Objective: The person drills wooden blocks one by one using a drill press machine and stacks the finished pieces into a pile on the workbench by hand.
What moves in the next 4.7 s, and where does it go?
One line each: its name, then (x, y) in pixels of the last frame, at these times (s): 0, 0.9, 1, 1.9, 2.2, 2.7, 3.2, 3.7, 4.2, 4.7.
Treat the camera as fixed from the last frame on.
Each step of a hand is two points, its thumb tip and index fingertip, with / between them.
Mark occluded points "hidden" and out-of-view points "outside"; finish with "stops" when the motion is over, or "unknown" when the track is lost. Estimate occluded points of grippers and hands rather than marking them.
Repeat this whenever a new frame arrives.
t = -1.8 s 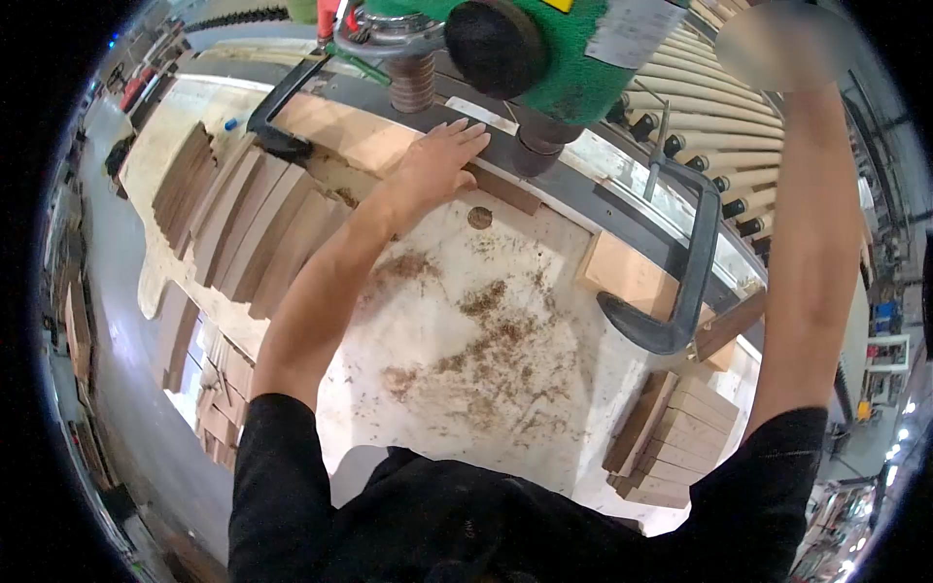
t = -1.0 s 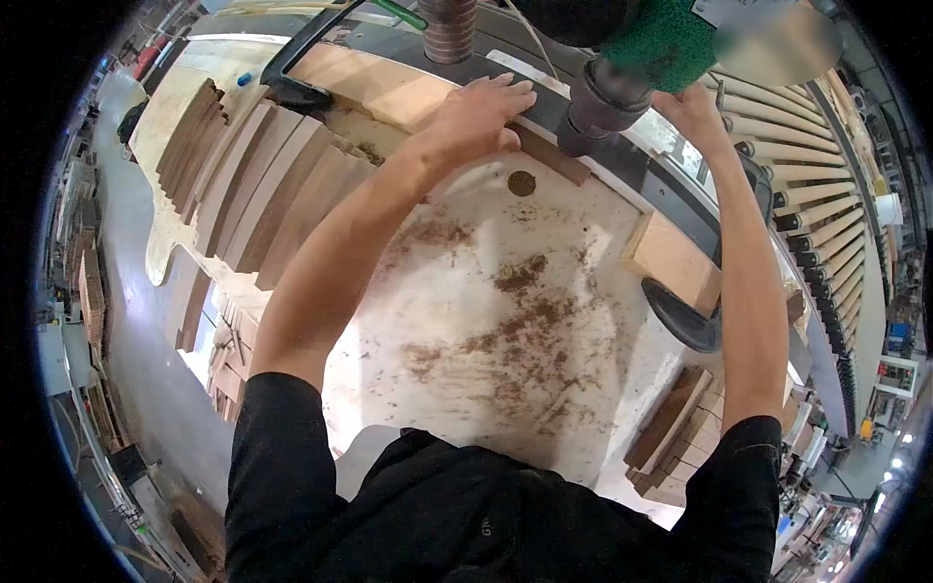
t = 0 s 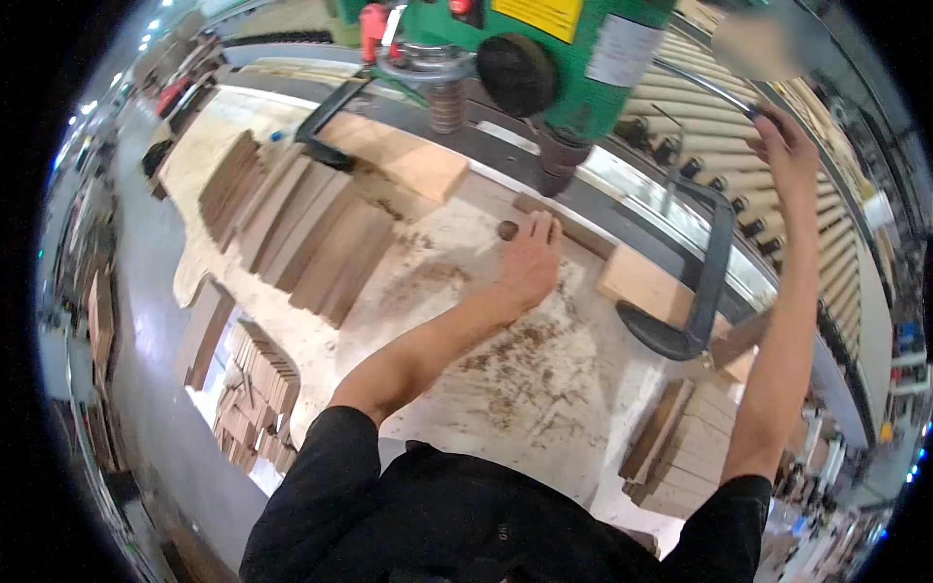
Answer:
brown wooden block: (566, 226) (560, 222) (562, 223) (563, 224) (560, 224) (530, 280) (521, 292) (674, 519) (683, 515) (682, 512)
metal drill press feed lever with black knob: (714, 90) (715, 92) (716, 95) (698, 107) (692, 110) (710, 19) (745, 58) (781, 110) (814, 177) hidden
left hand: (541, 246)/(545, 225) (508, 210)/(504, 203) (517, 205)/(514, 200) (511, 207)/(505, 206) (515, 213)/(517, 199) (481, 280)/(487, 266) (469, 301)/(475, 288) (629, 504)/(658, 494) (649, 516)/(666, 509) (648, 518)/(662, 516)
right hand: (760, 115)/(758, 105) (757, 117)/(755, 109) (757, 119)/(754, 110) (610, 141)/(612, 137) (731, 149)/(729, 138) (727, 13)/(716, 8) (782, 362)/(782, 340) (723, 533)/(733, 520) (696, 529)/(714, 521) (696, 526)/(712, 517)

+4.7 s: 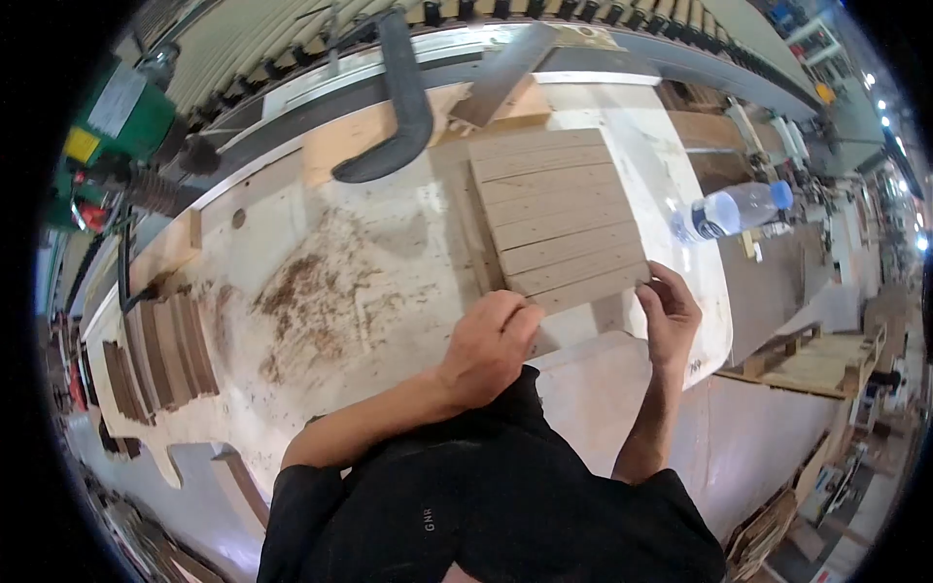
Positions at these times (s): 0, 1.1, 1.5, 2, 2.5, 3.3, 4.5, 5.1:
brown wooden block: hidden (128, 372) (137, 351) (229, 201) (227, 193) (230, 192) (224, 195) (264, 174)
metal drill press feed lever with black knob: hidden hidden hidden hidden hidden (231, 46) (192, 21) (234, 42)
left hand: (533, 329)/(539, 315) (149, 365)/(136, 355) (153, 344)/(143, 334) (231, 209)/(228, 197) (230, 199)/(210, 174) (228, 200)/(211, 175) (198, 218)/(188, 190) (232, 196)/(209, 161)
right hand: (639, 288)/(651, 265) (493, 48)/(490, 17) (198, 23)/(213, 9) unknown

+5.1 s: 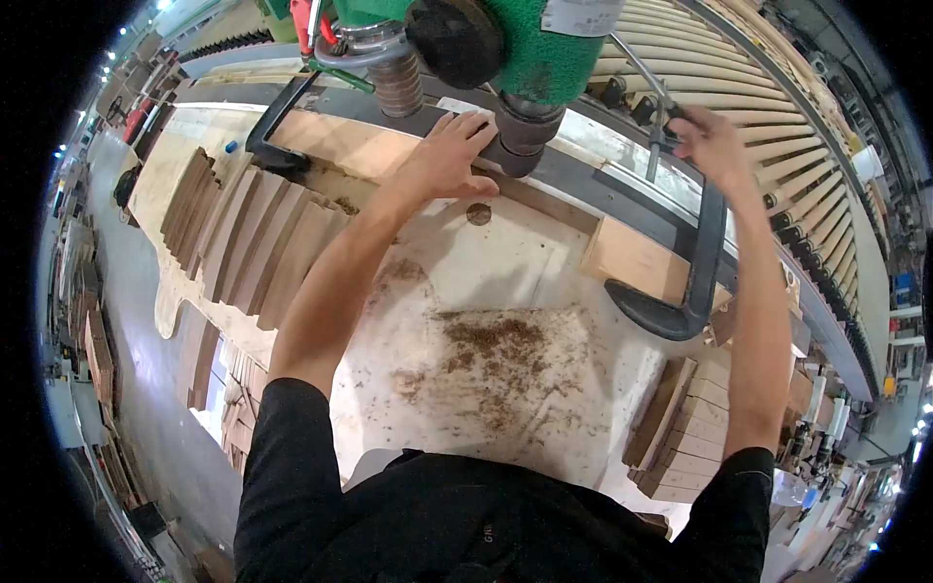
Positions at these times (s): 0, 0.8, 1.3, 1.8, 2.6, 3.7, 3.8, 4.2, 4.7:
brown wooden block: (542, 204) (540, 201) (531, 207) (592, 285) (680, 424) (677, 416) (676, 416) (663, 422) (663, 422)
metal drill press feed lever with black knob: (649, 76) (612, 90) hidden hidden outside hidden hidden hidden hidden
left hand: (492, 187)/(495, 127) (490, 185)/(490, 130) (485, 207)/(489, 190) unknown
right hand: (673, 122)/(675, 112) (613, 118)/(619, 108) unknown

